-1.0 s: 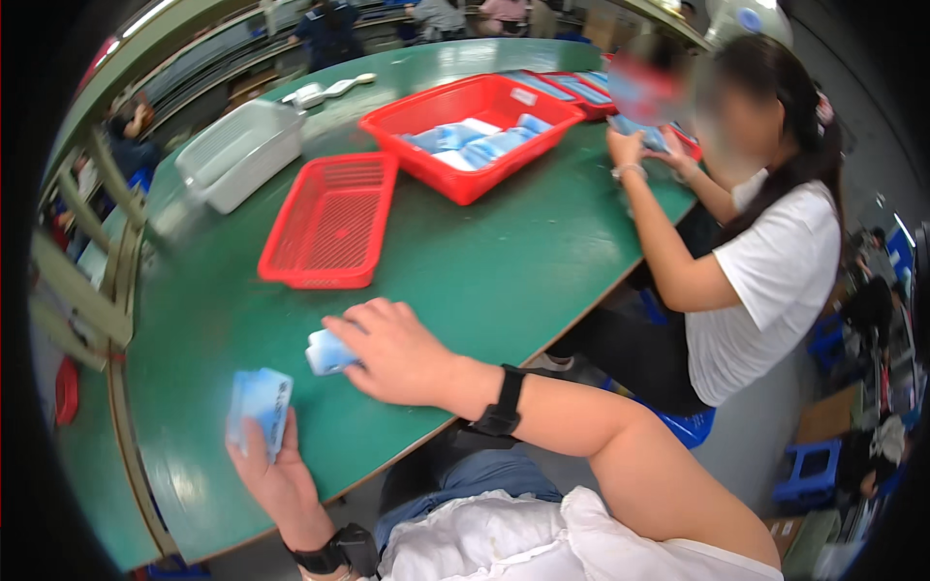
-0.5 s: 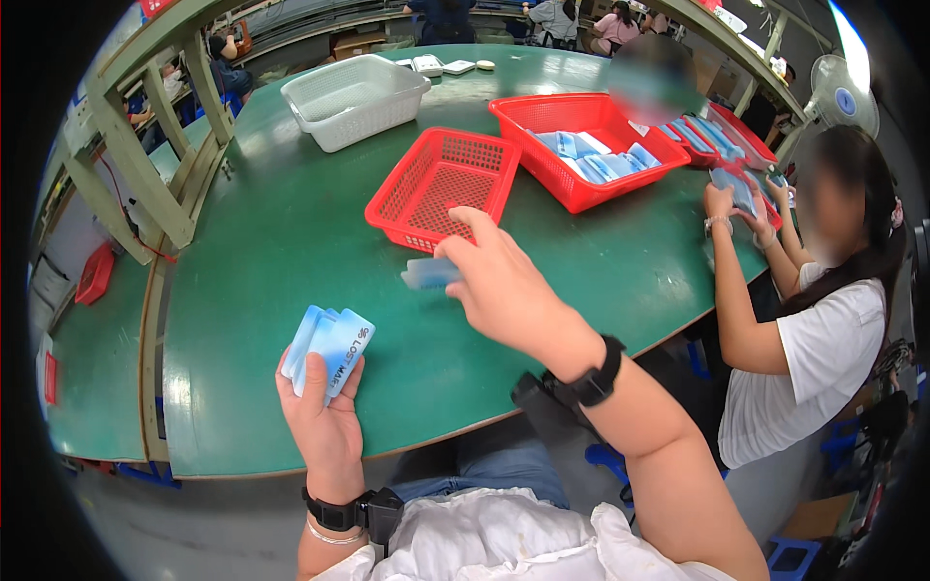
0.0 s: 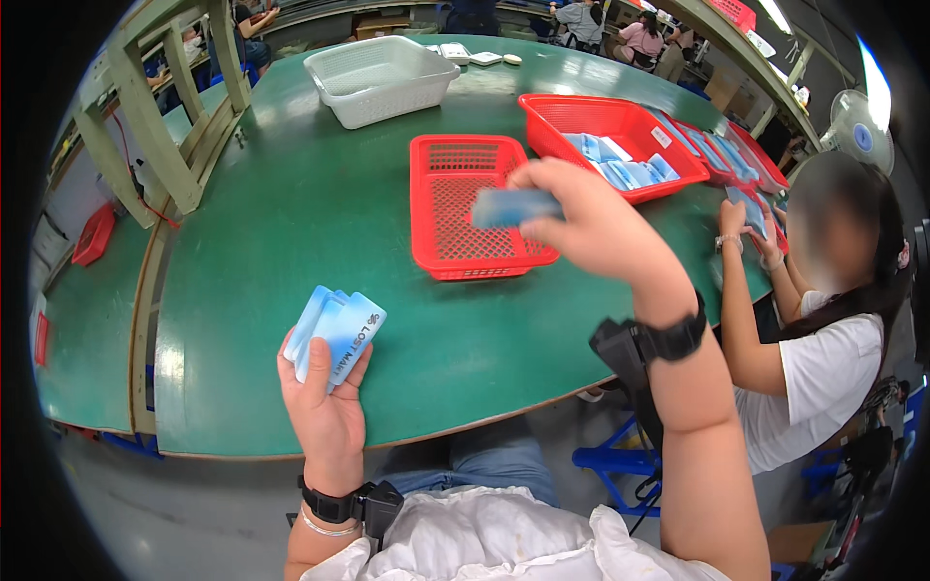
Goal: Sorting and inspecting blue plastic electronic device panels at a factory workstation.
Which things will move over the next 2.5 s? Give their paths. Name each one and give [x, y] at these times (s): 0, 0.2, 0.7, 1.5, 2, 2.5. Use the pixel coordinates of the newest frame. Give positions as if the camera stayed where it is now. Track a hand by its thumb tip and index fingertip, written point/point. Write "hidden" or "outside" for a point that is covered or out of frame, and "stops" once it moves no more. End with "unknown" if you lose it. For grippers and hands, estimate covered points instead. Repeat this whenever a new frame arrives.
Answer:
stack of blue plastic panels: [514, 208] [460, 162] [461, 179] [458, 207] stops
fanned bunch of blue plastic panels: [333, 334] [337, 335] [341, 338] [422, 349] [405, 329] [372, 332]
blue LOST MARY panel: [349, 340] [353, 340] [358, 344] [449, 368] [449, 359] [455, 356]
left hand: [311, 337]/[309, 320] [316, 339]/[310, 321] [321, 341]/[315, 323] [427, 350]/[411, 328] [391, 338]/[389, 319] [357, 334]/[354, 312]
right hand: [531, 231]/[516, 196] [474, 179]/[463, 155] [466, 176]/[468, 160] [477, 357]/[485, 346] [484, 341]/[481, 333] [486, 339]/[484, 333]

